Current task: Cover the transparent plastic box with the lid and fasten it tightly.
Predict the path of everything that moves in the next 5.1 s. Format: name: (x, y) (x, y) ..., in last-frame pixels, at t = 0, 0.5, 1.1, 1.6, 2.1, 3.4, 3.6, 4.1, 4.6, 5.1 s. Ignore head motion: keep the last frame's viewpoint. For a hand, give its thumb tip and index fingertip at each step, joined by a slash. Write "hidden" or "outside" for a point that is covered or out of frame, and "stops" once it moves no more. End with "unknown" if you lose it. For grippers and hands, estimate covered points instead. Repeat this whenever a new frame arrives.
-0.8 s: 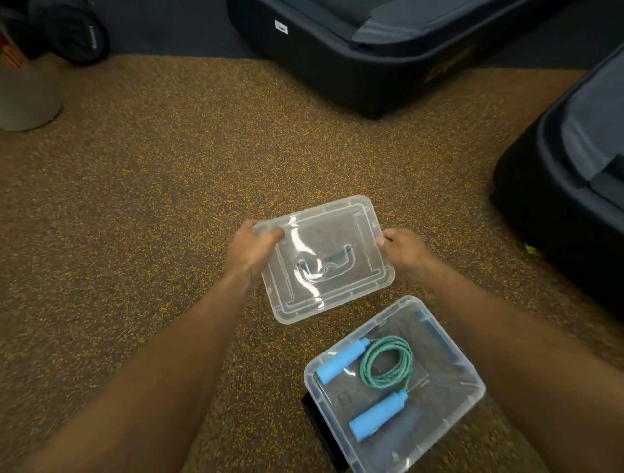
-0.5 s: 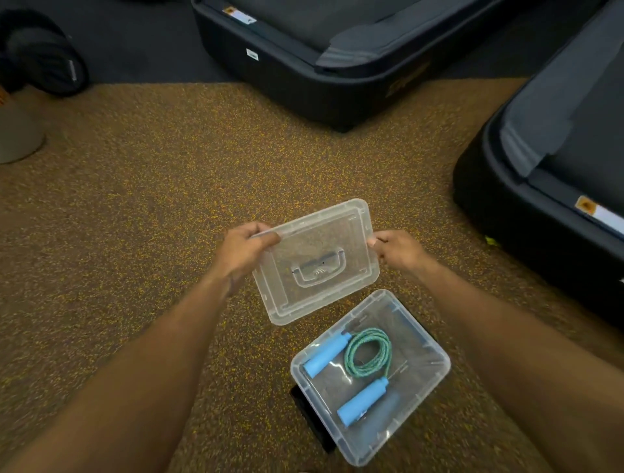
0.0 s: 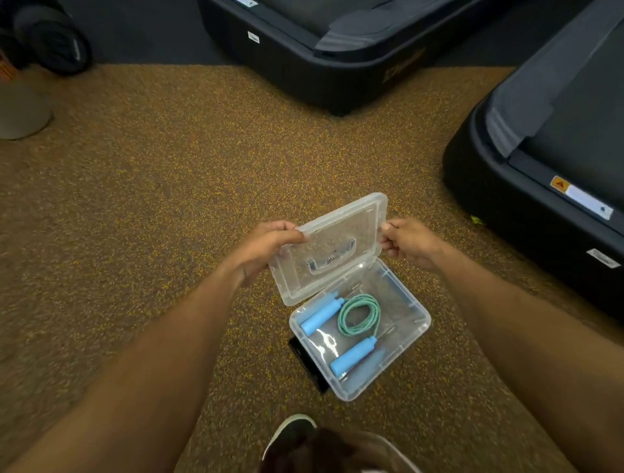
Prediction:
clear plastic lid with black handle: (330, 250) (349, 279) (367, 293) (366, 324) (363, 327) stops
left hand: (307, 238)/(304, 239) (338, 316)/(328, 299) (381, 330)/(364, 320) (357, 295)/(351, 278) (343, 284)/(345, 270) (398, 324)/(395, 292) (396, 327)/(394, 294) stops
right hand: (384, 229)/(376, 238) (412, 236)/(397, 255) (417, 272)/(412, 269) (423, 302)/(421, 293) (419, 302)/(423, 298) (428, 289)/(426, 298) (426, 286)/(421, 292) (421, 281)/(416, 282) (412, 290)/(412, 278) (411, 289)/(412, 286)

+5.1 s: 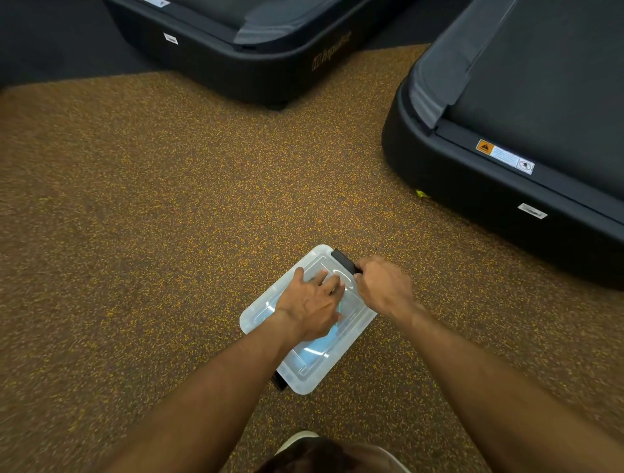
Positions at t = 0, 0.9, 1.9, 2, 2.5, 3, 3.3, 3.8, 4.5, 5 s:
left hand: (342, 311)/(341, 278) (282, 307)/(295, 287) (233, 340)/(247, 348) (241, 348)/(247, 345) (263, 352)/(260, 326) (265, 355)/(274, 317) (266, 352)/(275, 311) (265, 356)/(273, 327) (263, 349)/(275, 326) (258, 360)/(260, 343)
right hand: (356, 271)/(359, 269) (312, 345)/(304, 325) (297, 366)/(279, 336) (301, 369)/(280, 336) (301, 373)/(281, 337) (302, 372)/(279, 336) (303, 369)/(278, 336) (275, 373)/(282, 342) (272, 362)/(290, 344) (267, 361)/(284, 346)

